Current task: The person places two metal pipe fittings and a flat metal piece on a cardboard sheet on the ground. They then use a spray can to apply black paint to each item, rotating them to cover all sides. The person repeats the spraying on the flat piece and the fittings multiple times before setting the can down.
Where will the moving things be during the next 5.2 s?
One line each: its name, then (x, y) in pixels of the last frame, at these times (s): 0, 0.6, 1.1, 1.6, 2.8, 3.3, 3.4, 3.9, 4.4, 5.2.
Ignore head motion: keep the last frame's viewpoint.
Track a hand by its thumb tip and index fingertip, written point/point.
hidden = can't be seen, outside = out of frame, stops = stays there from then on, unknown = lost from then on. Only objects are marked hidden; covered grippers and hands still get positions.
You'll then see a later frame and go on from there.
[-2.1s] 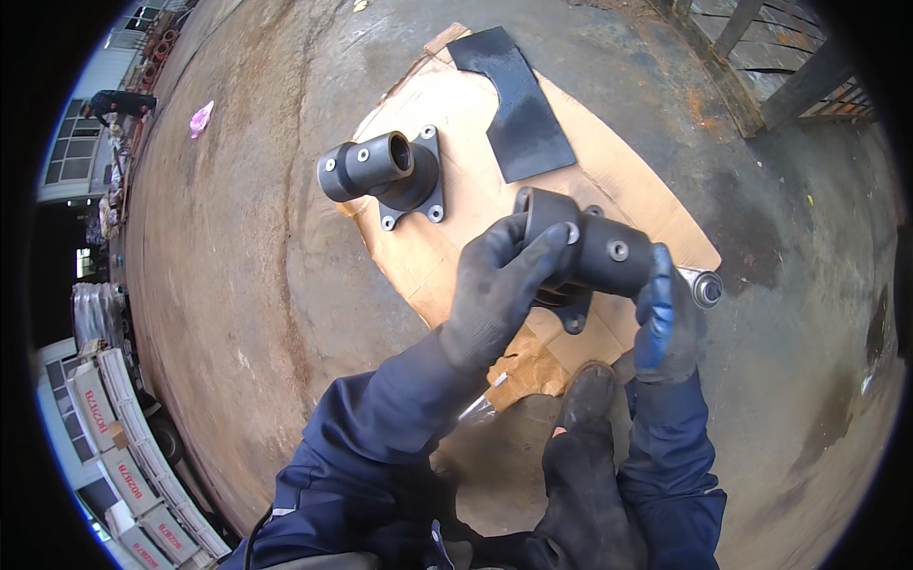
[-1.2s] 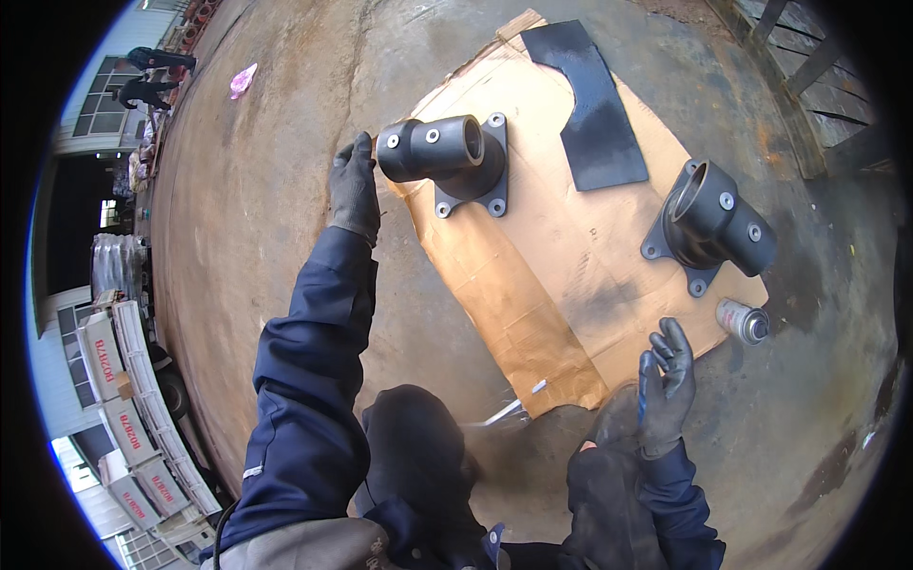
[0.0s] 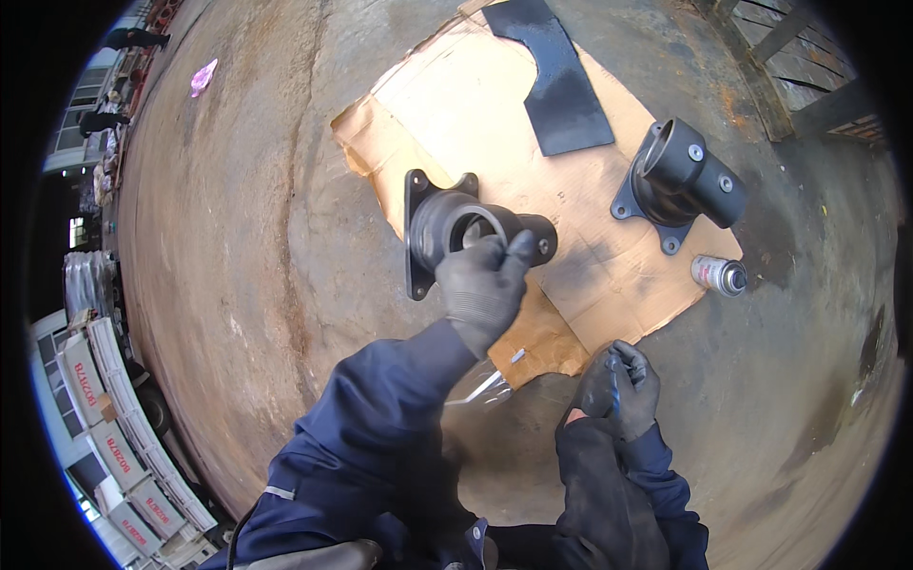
black flanged pipe fitting with oval label: (459, 232) (508, 248) (531, 248) stops
flat black notched plate: (559, 80) (559, 80) (559, 80) (558, 76) (415, 180) (432, 179) stops
white spray paint can: (719, 275) (719, 275) (719, 275) (718, 277) (646, 349) (620, 367) (612, 367) (581, 367) (569, 364) (480, 312)
left hand: (522, 232)/(509, 253) (607, 285)/(573, 274) (580, 151)/(540, 135) (573, 141)/(511, 131) (374, 275)/(382, 278) (389, 272)/(396, 274) (389, 271)/(396, 273) (388, 268)/(395, 271) stops
right hand: (613, 361)/(618, 342) (632, 345)/(636, 329) (678, 324)/(694, 316) (699, 285)/(748, 286) (706, 323)/(727, 256) (666, 335)/(688, 262) (661, 334)/(683, 261) (629, 340)/(650, 263) (609, 335)/(631, 261) (497, 310)/(505, 235)

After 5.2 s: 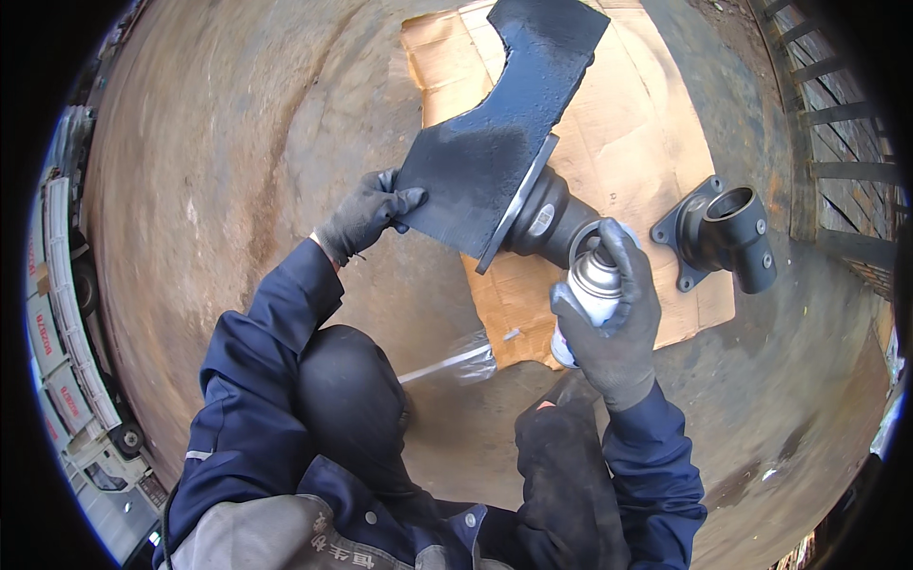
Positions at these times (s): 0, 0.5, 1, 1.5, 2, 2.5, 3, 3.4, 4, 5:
flat black notched plate: (511, 125) (511, 123) (509, 122) (510, 121) (511, 122) (510, 121) (508, 121) (510, 123) (511, 122) (524, 40)
white spray paint can: (589, 296) (563, 294) (552, 292) (538, 276) (536, 287) (550, 254) (548, 263) (533, 315) (568, 323) (682, 339)
left hand: (426, 192)/(421, 200) (426, 190)/(424, 198) (425, 192)/(425, 198) (425, 192)/(426, 196) (425, 192)/(425, 197) (423, 192)/(424, 197) (422, 192)/(424, 198) (422, 191)/(423, 197) (418, 192)/(419, 194) (469, 100)/(457, 111)
right hand: (562, 292)/(610, 222) (539, 282)/(583, 220) (523, 288)/(564, 224) (520, 279)/(546, 213) (525, 286)/(545, 223) (537, 254)/(568, 191) (533, 262)/(566, 198) (515, 316)/(539, 253) (542, 324)/(590, 264) (674, 339)/(717, 339)

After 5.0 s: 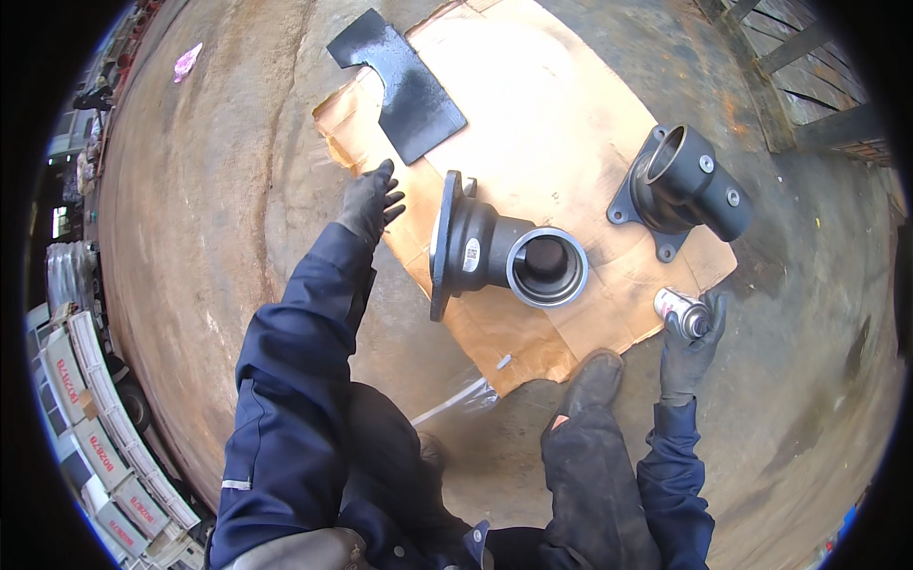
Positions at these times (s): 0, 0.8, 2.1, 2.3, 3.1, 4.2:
black flanged pipe fitting with oval label: (494, 251) (494, 251) (534, 253) (541, 247) (535, 253) (535, 253)
flat black notched plate: (405, 88) (405, 88) (405, 88) (405, 88) (404, 86) (463, 171)
left hand: (392, 160)/(392, 171) (410, 167)/(478, 197) (444, 208)/(507, 235) (448, 196)/(479, 215) (428, 141)/(410, 149) (413, 329)/(411, 311)
right hand: (673, 315)/(721, 298) (578, 228)/(567, 216) (594, 257)/(612, 226) (603, 270)/(630, 242) (667, 371)/(675, 354) (665, 324)/(716, 308)

